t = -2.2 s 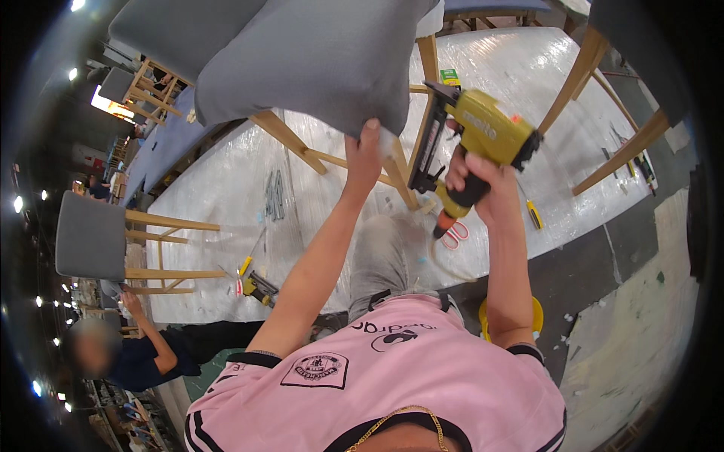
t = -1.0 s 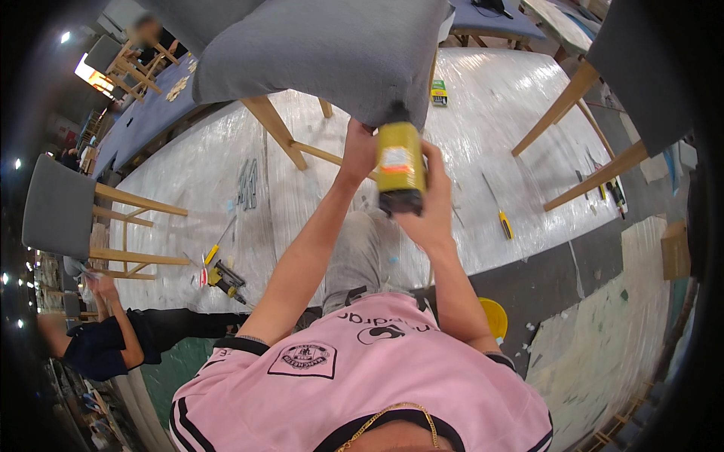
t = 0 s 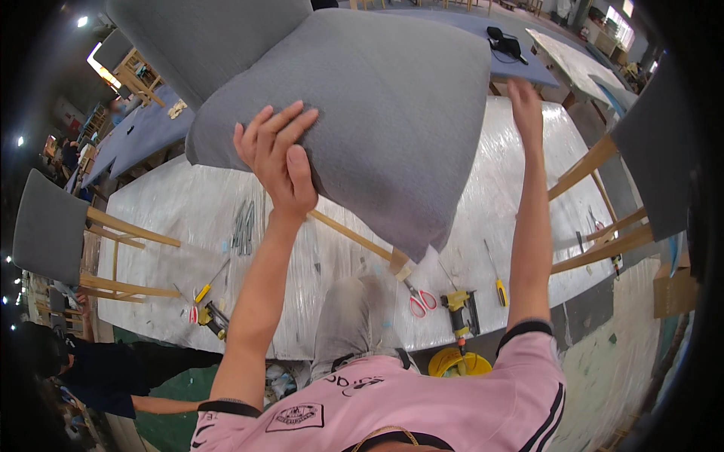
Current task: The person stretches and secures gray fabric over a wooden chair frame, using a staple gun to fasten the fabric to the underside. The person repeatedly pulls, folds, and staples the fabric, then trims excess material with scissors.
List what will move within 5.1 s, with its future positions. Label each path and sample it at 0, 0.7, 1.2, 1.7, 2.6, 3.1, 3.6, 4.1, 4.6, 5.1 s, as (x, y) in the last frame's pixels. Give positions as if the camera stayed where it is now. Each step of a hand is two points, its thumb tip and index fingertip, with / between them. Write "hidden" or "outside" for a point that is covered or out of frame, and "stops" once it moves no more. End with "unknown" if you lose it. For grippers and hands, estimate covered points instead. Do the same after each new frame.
wooden chair with gray fabric: (351, 124) (344, 122) (340, 151) (349, 161) (359, 150) (361, 180) (363, 188) (351, 194) (348, 172) (350, 165)
red and white scissors: (417, 296) (417, 296) (417, 296) (417, 296) (421, 300) (428, 299) (430, 302) (428, 285) (379, 249) (370, 238)
left hand: (305, 144)/(323, 114) (278, 154)/(275, 132) (314, 214)/(309, 210) (314, 201)/(290, 171) (335, 213)/(271, 161) (335, 204)/(274, 159) (340, 212)/(271, 158) (356, 210)/(271, 159) (350, 209)/(269, 161) (345, 210)/(270, 160)
right hand: (512, 96)/(514, 91) (439, 72)/(449, 54) (371, 208)/(367, 207) (361, 182)/(357, 149) (425, 303)/(436, 293) (426, 308)/(438, 293) (424, 311)/(438, 298) (420, 289)/(426, 277) (365, 261)/(367, 220) (350, 243)/(357, 208)

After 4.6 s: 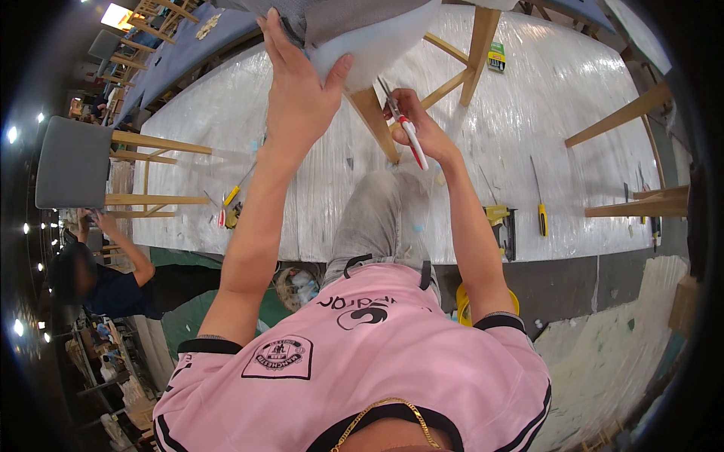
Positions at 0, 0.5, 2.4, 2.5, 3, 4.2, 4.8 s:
wooden chair with gray fabric: (356, 25) (360, 19) (346, 20) (343, 19) (336, 16) (347, 17) (366, 1)
red and white scissors: (400, 119) (385, 95) (438, 70) (441, 68) (450, 53) (427, 21) (429, 20)
white batting scrap: hidden hidden (334, 70) (336, 69) (309, 62) (335, 76) (351, 71)
left hand: (359, 60)/(266, 16) (355, 63)/(269, 19) (307, 93)/(317, 90) (324, 85)/(339, 82) (306, 50)/(329, 49) (347, 63)/(343, 57) (362, 57)/(362, 55)
right hand: (387, 136)/(391, 98) (365, 108)/(375, 76) (418, 83)/(422, 74) (421, 81)/(423, 73) (439, 69)/(440, 64) (440, 56)/(409, 23) (433, 51)/(414, 25)

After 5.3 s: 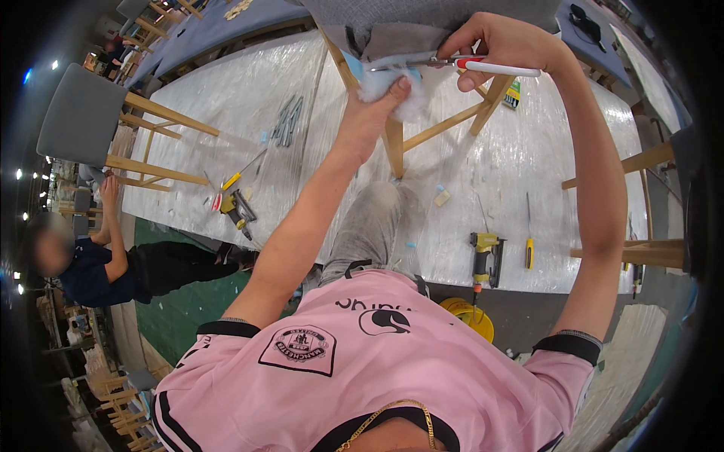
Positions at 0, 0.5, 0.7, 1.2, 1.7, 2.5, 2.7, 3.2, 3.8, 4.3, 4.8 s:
wooden chair with gray fabric: (419, 28) (407, 55) (407, 55) (407, 55) (407, 55) (407, 55) (425, 52) (438, 64) (439, 66) (433, 34) (421, 23)
red and white scissors: (462, 63) (469, 112) (470, 201) (464, 291) (485, 316) (482, 283) (493, 271) (500, 283) (497, 276) (505, 269) (500, 162)
white batting scrap: (390, 87) (390, 112) (411, 197) (436, 285) (480, 305) hidden hidden hidden hidden hidden hidden
left hand: (407, 80)/(403, 76) (412, 111)/(407, 105) (422, 200)/(419, 196) (440, 289)/(435, 288) (443, 276)/(441, 258) (367, 82)/(380, 73) (372, 73)/(381, 71) (380, 69)/(391, 70) (380, 64)/(383, 71) (371, 73)/(378, 89) (352, 60)/(365, 61)
right hand: (461, 102)/(443, 58) (461, 134)/(458, 108) (458, 209)/(459, 191) (455, 286)/(466, 277) (480, 310)/(490, 307) (478, 275)/(487, 275) (487, 265)/(498, 262) (498, 272)/(508, 270) (491, 268)/(500, 264) (498, 262)/(508, 257) (475, 170)/(480, 142)

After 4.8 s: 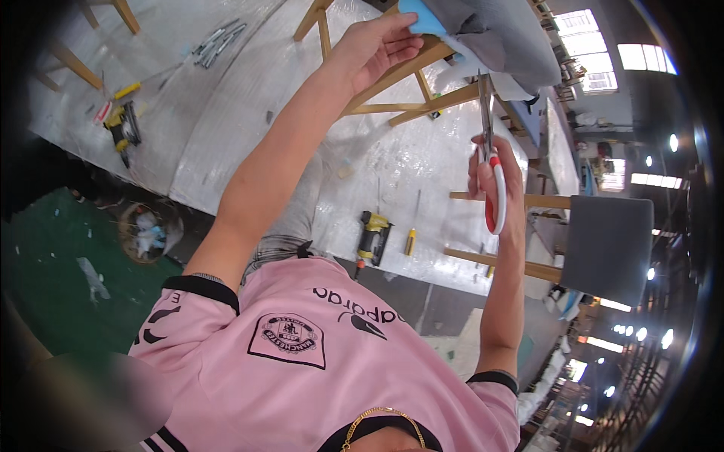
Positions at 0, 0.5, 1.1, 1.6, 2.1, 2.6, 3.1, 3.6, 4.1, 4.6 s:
wooden chair with gray fabric: (486, 40) (473, 18) (465, 11) (465, 8) (486, 30) (489, 26) (484, 25) (478, 34) (494, 44) (503, 37)
red and white scissors: (492, 162) (481, 104) (475, 85) (488, 143) (408, 155) (414, 97) (417, 105) (400, 188) (396, 204) (390, 204)
left hand: (412, 19)/(414, 26) (423, 23)/(427, 27) (435, 41)/(434, 40) (426, 44)/(414, 32) (453, 43)/(455, 50) (458, 52)/(447, 58) (458, 51)/(449, 59) (469, 88)/(456, 79) (488, 85)/(479, 94) (475, 93)/(464, 91)
right hand: (475, 159)/(474, 140) (465, 92)/(461, 100) (450, 75)/(467, 85) (471, 141)/(476, 131) (388, 148)/(407, 133) (406, 83)/(423, 82) (409, 90)/(419, 90) (389, 182)/(396, 177) (392, 196)/(392, 192) (383, 199)/(383, 194)

